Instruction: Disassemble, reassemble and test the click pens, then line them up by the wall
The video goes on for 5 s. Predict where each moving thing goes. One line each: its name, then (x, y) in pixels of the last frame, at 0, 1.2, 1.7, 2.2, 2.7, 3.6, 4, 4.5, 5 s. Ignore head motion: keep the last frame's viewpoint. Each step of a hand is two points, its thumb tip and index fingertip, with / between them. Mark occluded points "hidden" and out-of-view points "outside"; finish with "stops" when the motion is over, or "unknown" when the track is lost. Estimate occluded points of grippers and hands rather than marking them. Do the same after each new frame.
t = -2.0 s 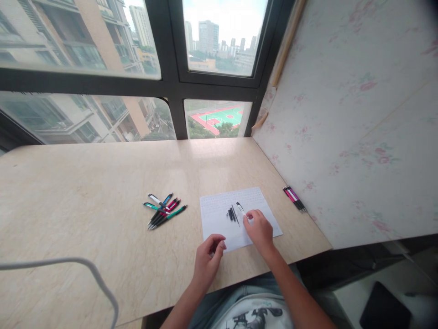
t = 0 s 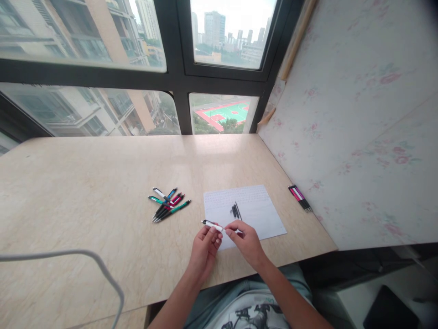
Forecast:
white click pen barrel with black clip: (214, 226) (214, 226) (213, 227) (214, 227) (214, 226) (204, 223) (211, 225) stops
thin ink refill: (239, 211) (239, 211) (237, 208) (238, 208) (241, 209) (231, 225) (229, 228) (226, 226) (225, 226)
left hand: (216, 228)/(218, 226) (216, 229)/(217, 226) (217, 229)/(217, 226) (218, 230)/(218, 226) (218, 230)/(218, 226) (209, 224)/(208, 222) (217, 228)/(217, 225) (214, 227)/(213, 224) (214, 227)/(212, 223)
right hand: (228, 231)/(224, 232) (244, 216)/(239, 211) (241, 215)/(236, 211) (241, 214)/(237, 208) (247, 218)/(247, 220) (246, 226)/(241, 227) (241, 230)/(234, 228) (247, 217)/(240, 218) (241, 214)/(237, 210)

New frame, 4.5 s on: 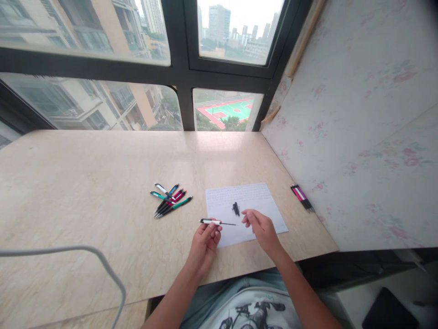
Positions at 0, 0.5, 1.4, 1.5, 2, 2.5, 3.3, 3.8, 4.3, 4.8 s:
white click pen barrel with black clip: (211, 221) (210, 220) (209, 220) (209, 221) (214, 223) (214, 223) (211, 223) (209, 221) (216, 226) (218, 228)
black lower pen tube: (237, 208) (237, 208) (237, 208) (237, 208) (237, 208) (237, 208) (244, 210) (247, 220) (233, 227) (236, 231)
tiny metal pen spring: hidden (240, 208) (240, 221) (240, 221) (237, 225) (237, 225) (234, 224) (233, 221) hidden hidden
left hand: (216, 225)/(215, 221) (215, 224)/(213, 221) (214, 223)/(213, 219) (214, 222)/(213, 218) (220, 226)/(218, 222) (219, 225)/(218, 222) (217, 223)/(216, 221) (215, 223)/(213, 220) (221, 228)/(220, 224) (224, 230)/(223, 226)
right hand: (249, 215)/(241, 215) (242, 212)/(239, 208) (245, 221)/(243, 222) (246, 222)/(243, 223) (241, 226)/(238, 227) (241, 220)/(237, 219) (250, 216)/(243, 208) (255, 222)/(251, 222) (240, 228)/(235, 226) (240, 223)/(240, 237)

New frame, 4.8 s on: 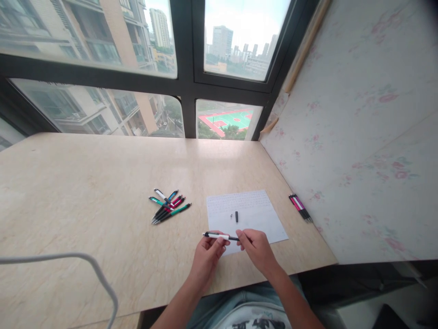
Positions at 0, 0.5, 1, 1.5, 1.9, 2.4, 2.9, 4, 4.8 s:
white click pen barrel with black clip: (217, 236) (216, 234) (214, 234) (216, 234) (217, 234) (216, 234) (218, 234) (208, 228) (213, 231)
black lower pen tube: (235, 239) (233, 237) (230, 237) (232, 237) (234, 238) (233, 237) (237, 241) (226, 228) hidden
black rubber grip sleeve: (237, 217) (237, 217) (237, 217) (237, 217) (237, 217) (237, 217) (237, 217) (242, 228) (231, 231)
left hand: (223, 238)/(222, 234) (221, 237)/(220, 233) (221, 237)/(220, 232) (221, 237)/(220, 233) (222, 238)/(221, 233) (221, 237)/(221, 232) (224, 238)/(223, 234) (213, 231)/(213, 226) (217, 234)/(217, 229)
right hand: (239, 231)/(238, 246) (237, 234)/(236, 241) (235, 239)/(235, 238) (237, 235)/(236, 245) (238, 233)/(237, 249) (235, 236)/(236, 245) (242, 221)/(240, 224) (247, 232)/(244, 230) (241, 223)/(237, 224)

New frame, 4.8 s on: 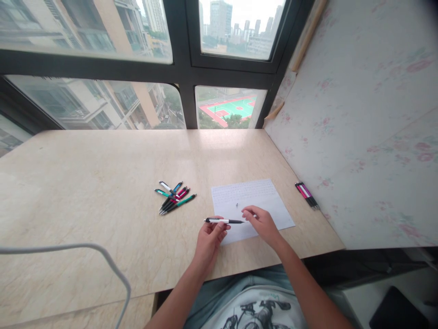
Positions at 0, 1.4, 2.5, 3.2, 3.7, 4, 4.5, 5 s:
white click pen barrel with black clip: (218, 220) (216, 219) (218, 221) (218, 221) (225, 222) (247, 208) (253, 207) (255, 205)
black rubber grip sleeve: (235, 221) (233, 219) (235, 221) (235, 221) (238, 231) (240, 227) (244, 223) (247, 219)
small silver pen tip cone: (237, 205) (240, 219) (243, 221) (243, 222) (244, 236) (236, 235) (240, 230) (244, 225)
left hand: (222, 223)/(221, 218) (221, 222)/(220, 217) (223, 222)/(222, 219) (224, 223)/(223, 219) (230, 227)/(229, 228) (227, 224)/(227, 225) (224, 223)/(228, 227) (225, 230)/(230, 226)
right hand: (246, 212)/(241, 213) (241, 219)/(240, 223) (246, 215)/(244, 228) (244, 217)/(243, 229) (233, 229)/(230, 229) (241, 221)/(252, 196) (247, 216)/(258, 196) (251, 211)/(261, 196)

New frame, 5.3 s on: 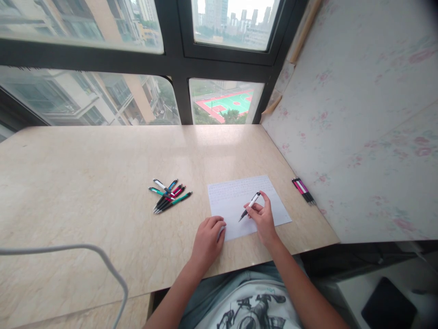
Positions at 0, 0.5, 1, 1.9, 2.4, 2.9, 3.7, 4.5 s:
white click pen barrel with black clip: (254, 200) (256, 200) (256, 200) (255, 199) (248, 193) (241, 204) stops
small silver pen tip cone: (240, 219) (241, 219) (242, 218) (241, 221) (236, 216) (222, 201) stops
right hand: (249, 206)/(260, 192) (250, 206)/(261, 193) (250, 205)/(262, 192) (249, 206)/(261, 192) (236, 195)/(242, 200) (224, 196)/(223, 204) (223, 198)/(225, 208) (224, 196)/(226, 207)

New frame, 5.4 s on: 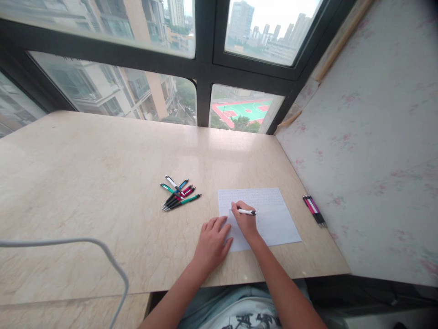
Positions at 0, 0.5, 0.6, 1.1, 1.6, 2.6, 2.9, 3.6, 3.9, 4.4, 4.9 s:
white click pen barrel with black clip: (247, 212) (249, 212) (249, 212) (249, 212) (249, 211) (252, 211) (249, 210) (248, 210) (260, 210) (259, 207) (258, 204)
black rubber grip sleeve: hidden hidden hidden hidden hidden hidden hidden hidden (243, 206) (251, 223) (247, 217)
small silver pen tip cone: (231, 209) (231, 211) (232, 210) (232, 210) (232, 209) (234, 207) (234, 210) (233, 210) (237, 205) (247, 229) (243, 222)
right hand: (234, 204)/(235, 214) (235, 203)/(237, 215) (236, 203)/(237, 214) (236, 203)/(237, 214) (236, 203)/(236, 213) (240, 201)/(238, 210) (238, 201)/(237, 213) (237, 202)/(238, 214) (247, 198)/(241, 207) (250, 209)/(258, 199) (252, 208)/(259, 197)

